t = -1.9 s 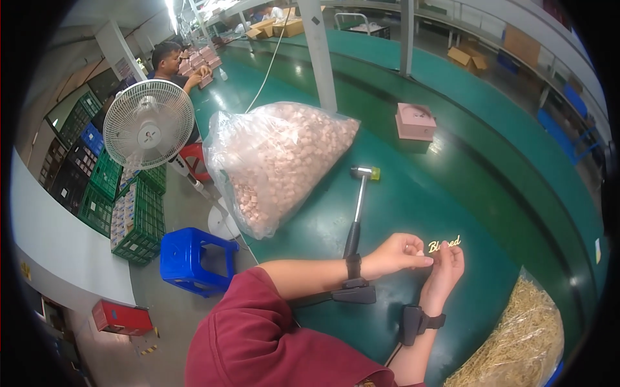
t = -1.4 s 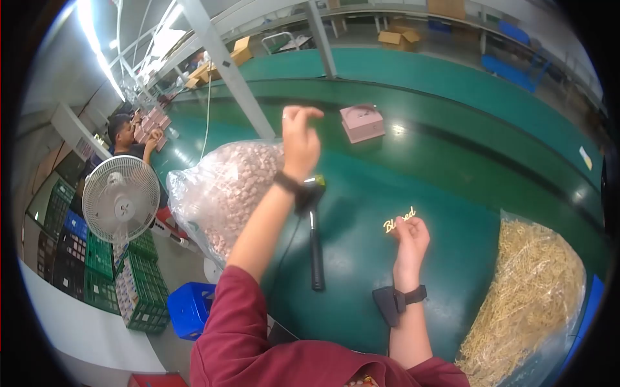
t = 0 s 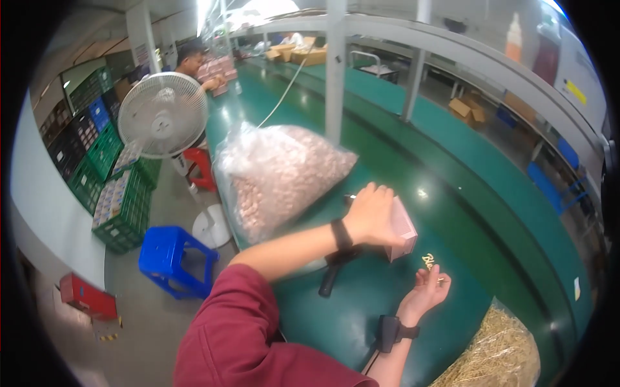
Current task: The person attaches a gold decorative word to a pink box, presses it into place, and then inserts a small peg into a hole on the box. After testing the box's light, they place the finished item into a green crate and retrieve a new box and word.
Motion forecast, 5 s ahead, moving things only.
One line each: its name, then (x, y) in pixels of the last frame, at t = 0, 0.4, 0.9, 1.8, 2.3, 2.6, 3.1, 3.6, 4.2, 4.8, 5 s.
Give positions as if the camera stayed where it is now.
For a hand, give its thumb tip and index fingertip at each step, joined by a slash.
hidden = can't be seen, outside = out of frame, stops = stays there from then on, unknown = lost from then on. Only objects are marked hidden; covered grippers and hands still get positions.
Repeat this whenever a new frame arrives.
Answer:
pink box: (400, 229) (413, 241) (415, 240) (412, 238) stops
gold "Blessed" word: (430, 263) (433, 270) (427, 272) (320, 333) (356, 322) (401, 218) (404, 233) (407, 237) stops
left hand: (401, 238)/(386, 200) (407, 249)/(400, 218) (403, 268)/(419, 263) (310, 329)/(323, 323) (340, 313)/(343, 312) (383, 218)/(382, 219) (397, 229)/(400, 228) (399, 231)/(410, 216) (396, 235)/(410, 221) (395, 233)/(411, 206) (400, 222)/(407, 202)
right hand: (441, 264)/(440, 273) (439, 266)/(441, 271) (424, 269)/(435, 270) (430, 259)/(437, 255) (428, 271)/(432, 267) (427, 266)/(431, 262) (425, 266)/(429, 263) (426, 266)/(430, 262) (426, 268)/(430, 262) (404, 262)/(431, 244) (410, 260)/(443, 244)

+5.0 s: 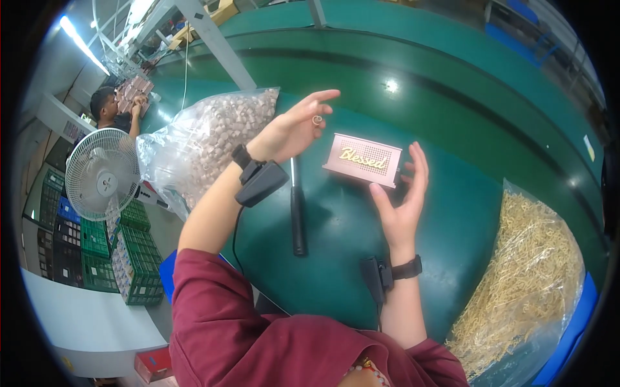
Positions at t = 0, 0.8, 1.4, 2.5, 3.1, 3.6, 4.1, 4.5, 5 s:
pink box: (363, 161) (369, 157) (369, 158) (379, 158) (372, 159) (366, 169) (358, 164) (359, 165) (371, 164)
gold "Blessed" word: (363, 159) (369, 156) (355, 153) (378, 162) (372, 158) (366, 168) (358, 165) (358, 165) (360, 158)
left hand: (340, 142)/(345, 113) (365, 157)/(364, 128) (376, 167)/(357, 125) (384, 158)/(376, 124) (373, 166)/(369, 125) (358, 173)/(360, 133) (342, 158)/(337, 127) (345, 150)/(326, 115) (346, 175)/(374, 136)
right hand: (374, 182)/(409, 146) (377, 182)/(407, 146) (367, 183)/(395, 151) (377, 185)/(404, 153) (371, 186)/(400, 153) (368, 188)/(396, 154) (367, 192)/(395, 157) (368, 192)/(396, 158) (366, 189)/(396, 153)

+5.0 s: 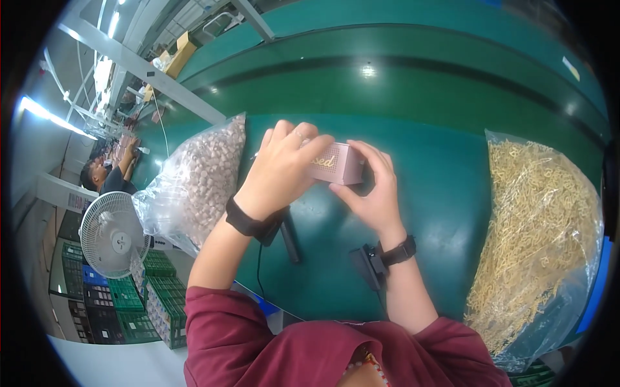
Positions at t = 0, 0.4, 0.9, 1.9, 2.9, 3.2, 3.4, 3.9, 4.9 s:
pink box: (331, 163) (354, 144) (340, 165) (323, 179) (322, 185) (326, 186) (322, 191) (330, 187) (339, 188)
small pink peg: hidden hidden hidden (283, 166) (302, 178) (305, 185) (301, 190) (304, 184) hidden
left hand: (313, 180)/(324, 136) (300, 176)/(292, 122) (324, 176)/(348, 138) (287, 177)/(292, 152) (295, 185)/(298, 173) (299, 194)/(302, 182) (296, 196)/(301, 185) (306, 189)/(304, 182) (315, 194)/(305, 190)
right hand: (335, 187)/(352, 144) (349, 177)/(390, 133) (345, 182)/(369, 135) (328, 198)/(342, 154) (329, 207)/(334, 161) (330, 210)/(334, 162) (327, 212)/(330, 166) (329, 209)/(332, 161) (338, 211)/(340, 160)

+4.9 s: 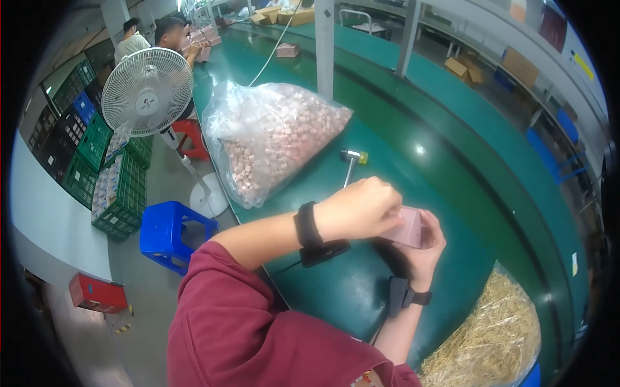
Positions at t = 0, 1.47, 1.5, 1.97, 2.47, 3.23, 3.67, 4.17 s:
left hand: (401, 221)/(394, 213) (412, 226)/(411, 216) (412, 226)/(410, 217) (408, 224)/(412, 220) (406, 224)/(411, 220) (407, 226)/(408, 220) (407, 227)/(409, 220) (381, 235)/(411, 207)

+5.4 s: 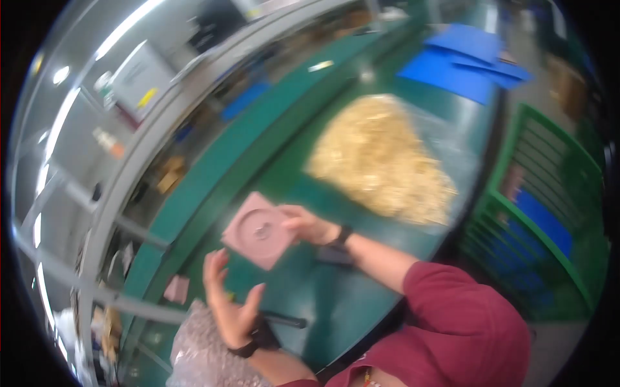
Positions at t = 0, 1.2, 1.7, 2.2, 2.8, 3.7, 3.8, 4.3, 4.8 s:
pink box: (259, 230) (479, 218) (480, 221) hidden hidden hidden hidden hidden hidden
pink box: (177, 288) (177, 288) (177, 288) (177, 288) (177, 288) (177, 288) (177, 288) (177, 288) (225, 220)
left hand: (254, 290)/(210, 258) (258, 359)/(218, 342) (268, 354)/(237, 339) outside (206, 385)/(201, 382) outside outside (222, 245)/(212, 243) (227, 219)/(211, 218)
right hand: (280, 228)/(264, 219) (480, 230)/(487, 221) (483, 232)/(485, 229) (502, 113)/(504, 104) (398, 176)/(382, 158) (428, 164)/(422, 149) (433, 161)/(430, 148) (421, 160)/(422, 153) (426, 154)/(421, 143)

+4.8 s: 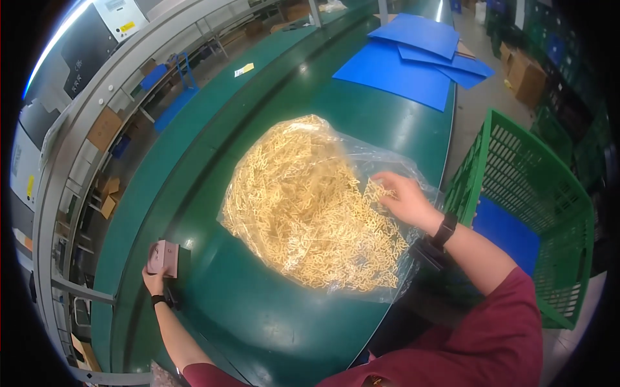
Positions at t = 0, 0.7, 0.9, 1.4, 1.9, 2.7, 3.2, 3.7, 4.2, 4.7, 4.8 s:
pink box: (164, 258) (233, 361) (229, 364) (229, 379) (227, 378) (223, 367) (210, 372) (198, 384) (204, 367) (205, 361) (207, 359)
gold "Blessed" word: (378, 192) (368, 176) (362, 171) (359, 164) (374, 178) (362, 162) (236, 319) (225, 338) hidden hidden hidden
left hand: (162, 266)/(147, 263) (223, 367)/(216, 346) (220, 361)/(211, 338) (233, 363)/(212, 340) (231, 367)/(211, 342) (215, 353)/(209, 338) (213, 348)/(215, 336) (209, 347)/(215, 335) (219, 364)/(197, 352) (193, 345)/(187, 336) (198, 344)/(195, 337)
right hand: (382, 195)/(375, 180) (375, 176)/(369, 170) (370, 174)/(366, 167) (364, 169)/(356, 164) (378, 188)/(373, 173) (368, 161)/(366, 146) (241, 319)/(216, 310) (226, 344)/(203, 334) (231, 336)/(211, 317) (225, 346)/(201, 323) (225, 347)/(201, 324)

